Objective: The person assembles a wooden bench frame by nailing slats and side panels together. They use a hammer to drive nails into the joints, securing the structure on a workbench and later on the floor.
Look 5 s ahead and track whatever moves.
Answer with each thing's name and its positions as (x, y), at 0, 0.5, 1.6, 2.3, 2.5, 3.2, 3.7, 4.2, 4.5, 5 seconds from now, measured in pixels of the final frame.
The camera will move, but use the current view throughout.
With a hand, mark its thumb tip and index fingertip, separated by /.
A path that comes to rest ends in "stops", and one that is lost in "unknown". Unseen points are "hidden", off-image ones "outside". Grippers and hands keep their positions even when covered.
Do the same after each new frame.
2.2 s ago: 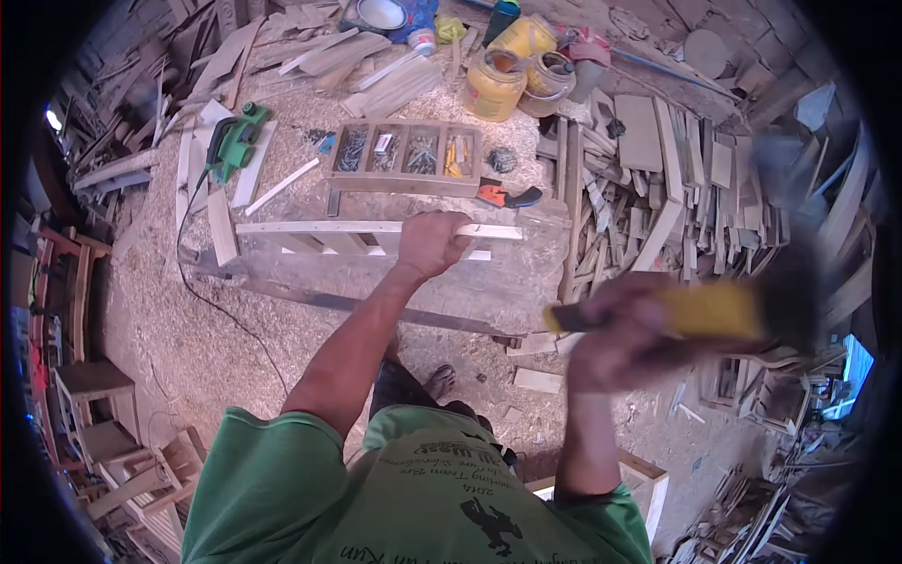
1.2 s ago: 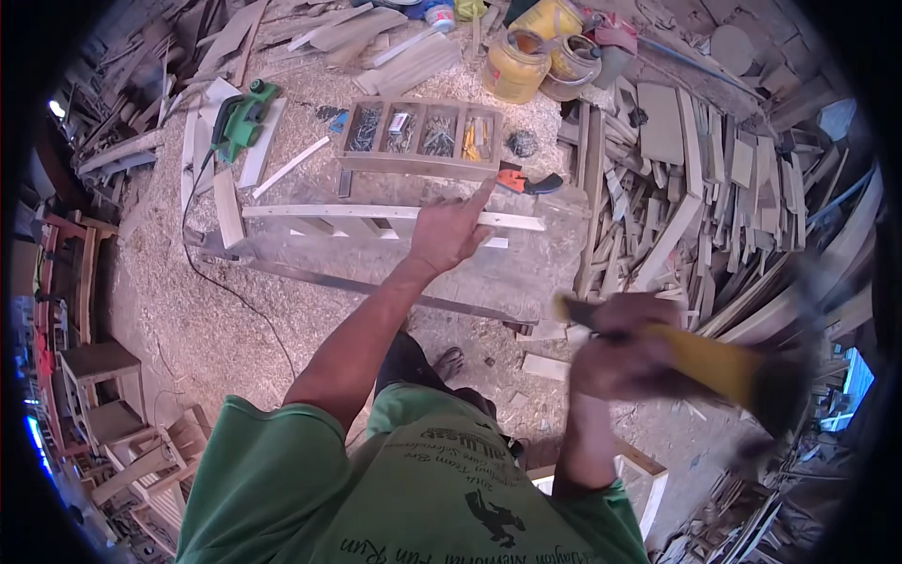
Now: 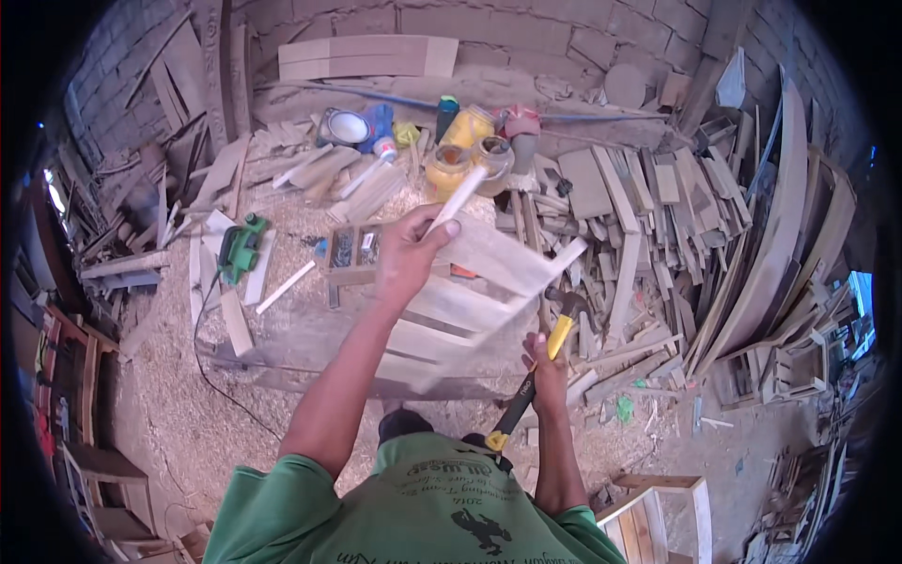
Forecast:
yellow and black claw hammer: (555, 343) (510, 301) (428, 305) (441, 299) (457, 315) (393, 315) (394, 320) (429, 403) (383, 406) (335, 371)
slatted wooden side panel: (468, 293) (457, 305) (443, 317) (441, 319) (432, 321) (433, 324) (436, 326) (445, 320) stops
left hand: (453, 230)/(445, 211) (345, 305)/(344, 300) (323, 251)/(325, 246) (367, 301)/(368, 298) (378, 308)/(381, 307) (382, 310)/(385, 307) (384, 316)/(386, 307) (384, 310)/(384, 294) (384, 313)/(380, 298) (384, 322)/(379, 308)
right hand: (539, 335)/(540, 327) (493, 306)/(500, 293) (425, 319)/(433, 303) (430, 311)/(442, 301) (437, 318)/(448, 312) (399, 339)/(402, 299) (404, 342)/(408, 304) (426, 414)/(434, 412) (383, 418)/(393, 415) (329, 380)/(343, 372)

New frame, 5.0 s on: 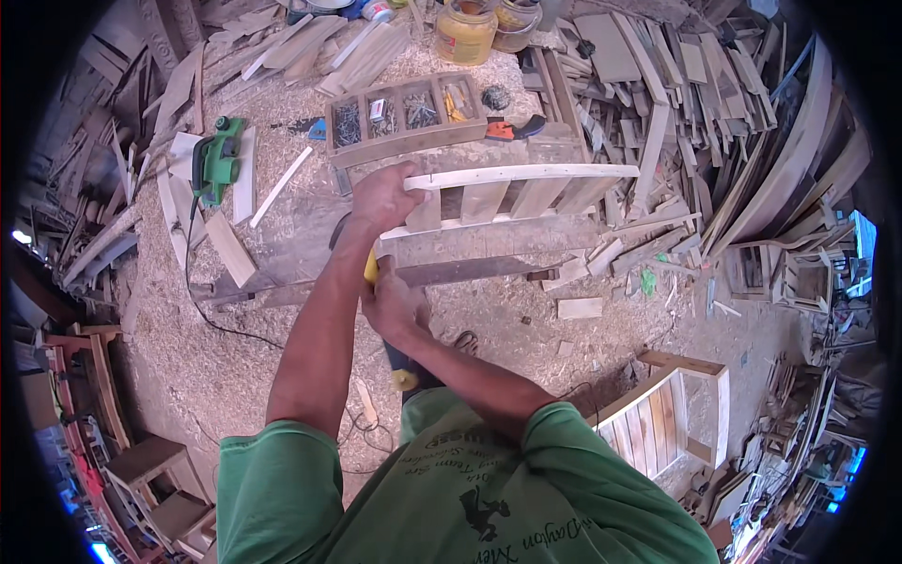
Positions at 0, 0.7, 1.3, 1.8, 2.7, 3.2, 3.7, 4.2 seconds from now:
yellow and black claw hammer: (371, 271) (430, 292) (750, 177) (716, 221) (699, 263) (495, 225) (491, 252) (487, 252)
left hand: (427, 198)/(416, 182) (430, 197)/(421, 186) (435, 204)/(426, 187) (430, 209)/(427, 193) (431, 214)/(431, 192) (436, 210)/(426, 168) (360, 146)/(360, 140) (344, 135)/(345, 133)
right hand: (365, 283)/(380, 269) (427, 313)/(431, 300) (569, 188)/(610, 107) (573, 213)/(561, 153) (543, 256)/(576, 182) (492, 263)/(496, 218) (486, 277)/(498, 239) (475, 273)/(487, 244)

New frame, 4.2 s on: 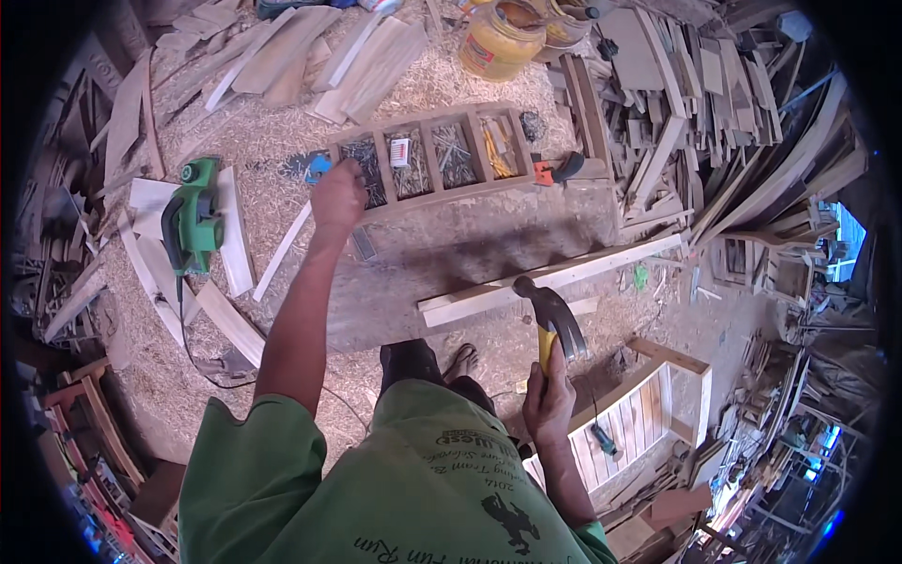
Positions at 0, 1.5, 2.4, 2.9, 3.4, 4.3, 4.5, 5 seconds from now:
yellow and black claw hammer: (547, 350) (545, 380) (557, 370) (544, 353) (541, 379) (536, 381) (620, 403) (546, 387)
left hand: (356, 177)/(356, 173) (475, 306)/(476, 299) (468, 298)/(459, 281) (473, 289)/(463, 271) (465, 291)/(459, 273) (475, 308)/(468, 290) (467, 307)/(459, 290) (455, 295)/(446, 272)
right hand: (535, 369)/(548, 343) (547, 401)/(561, 373) (556, 389)/(579, 358) (546, 376)/(560, 338) (547, 388)/(569, 352) (545, 406)/(559, 375) (594, 425)/(655, 394) (544, 402)/(562, 376)

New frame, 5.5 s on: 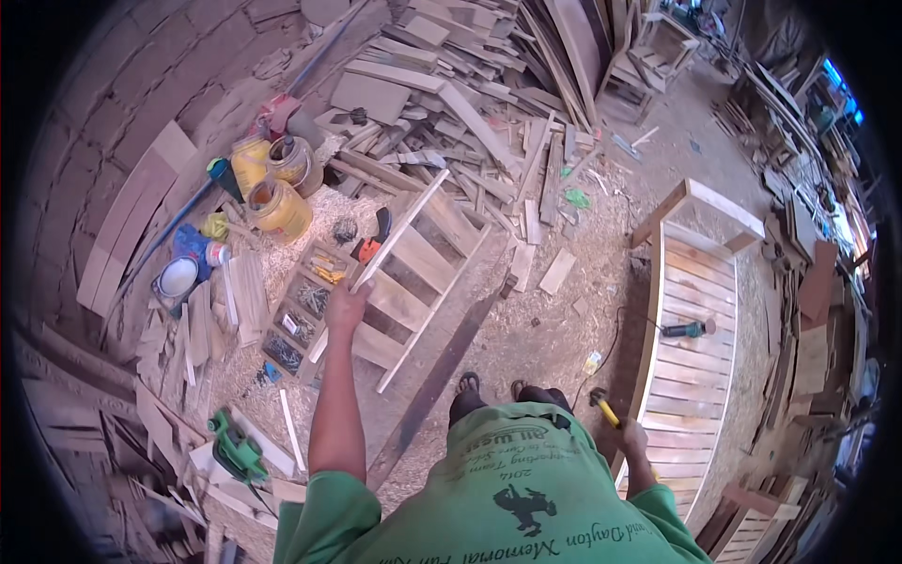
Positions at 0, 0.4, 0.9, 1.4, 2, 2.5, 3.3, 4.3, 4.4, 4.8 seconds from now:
yellow and black claw hammer: (610, 416) (606, 478) (654, 412) (712, 251) (749, 239) (747, 253) (721, 316) (716, 305) stops
slatted wooden side panel: (414, 278) (441, 267) (563, 201) (678, 186) (717, 216) (718, 255) (716, 246) stops
left hand: (369, 288)/(353, 289) (394, 263)/(385, 273) (520, 206)/(520, 222) (648, 173)/(646, 181) (720, 198)/(731, 178) (719, 242)/(719, 239) (712, 234)/(710, 229) (710, 229)/(708, 222) (712, 228)/(712, 221) (705, 225)/(714, 225)
right hand: (614, 428)/(615, 424) (591, 485)/(587, 490) (646, 404)/(644, 409) (707, 245)/(698, 245) (735, 242)/(738, 240) (743, 263)/(742, 256) (719, 310)/(717, 316) (717, 299)/(713, 308) stops

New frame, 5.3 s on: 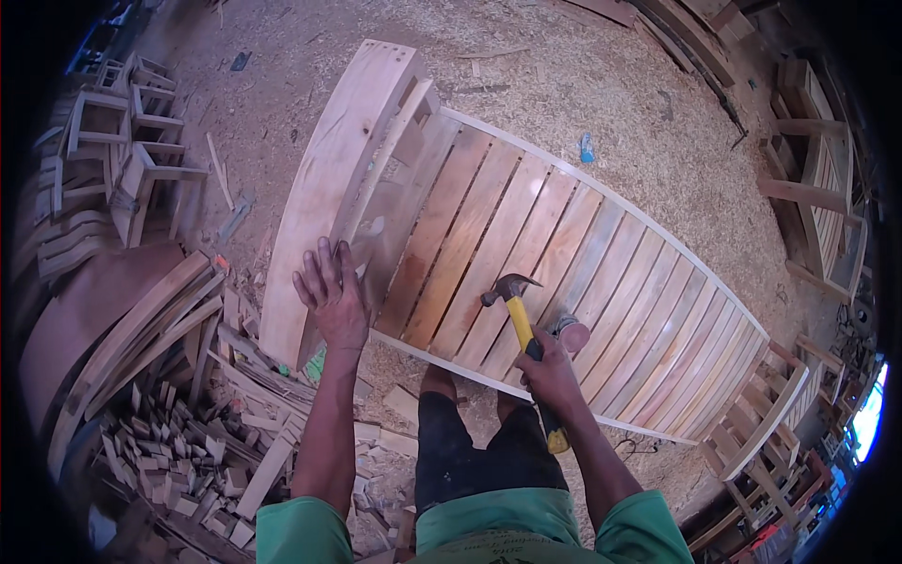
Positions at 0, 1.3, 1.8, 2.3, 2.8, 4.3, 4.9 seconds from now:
yellow and black claw hammer: (524, 333) (409, 203) (405, 198) (439, 210) (441, 187) (498, 156) (449, 151)
slatted wooden side panel: (390, 204) (383, 201) (373, 212) (373, 219) stops
left hand: (349, 277)/(344, 245) (342, 270)/(331, 228) (374, 200)/(327, 119) (367, 209)/(328, 130) stops
right hand: (519, 360)/(527, 330) (416, 240)/(424, 193) (416, 237)/(419, 190) (430, 231)/(454, 194) (429, 198)/(445, 180) (480, 153)/(506, 147) (443, 161)/(468, 145)

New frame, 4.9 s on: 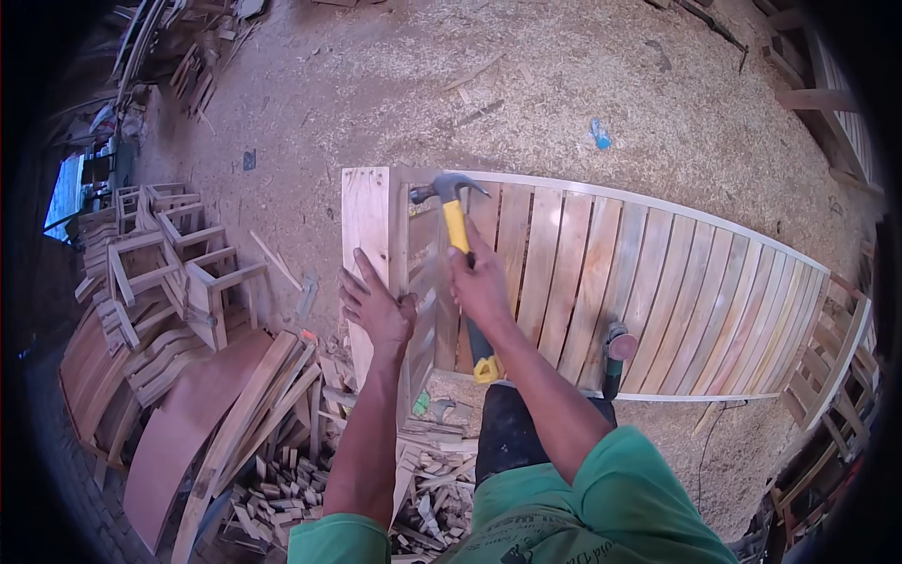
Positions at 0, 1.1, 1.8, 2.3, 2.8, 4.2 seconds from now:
yellow and black claw hammer: (458, 237) (526, 368) (438, 388) (478, 360) (475, 288) (484, 276)
left hand: (407, 299)/(354, 254) (414, 410)/(360, 388) (408, 406)/(364, 388) (407, 400)/(363, 388) (408, 399)/(365, 392) (407, 403)/(365, 396)
right hand: (455, 252)/(473, 221) (516, 364)/(515, 371) (434, 388)/(437, 394) (469, 357)/(471, 361) (466, 288)/(474, 276) (474, 274)/(487, 255)

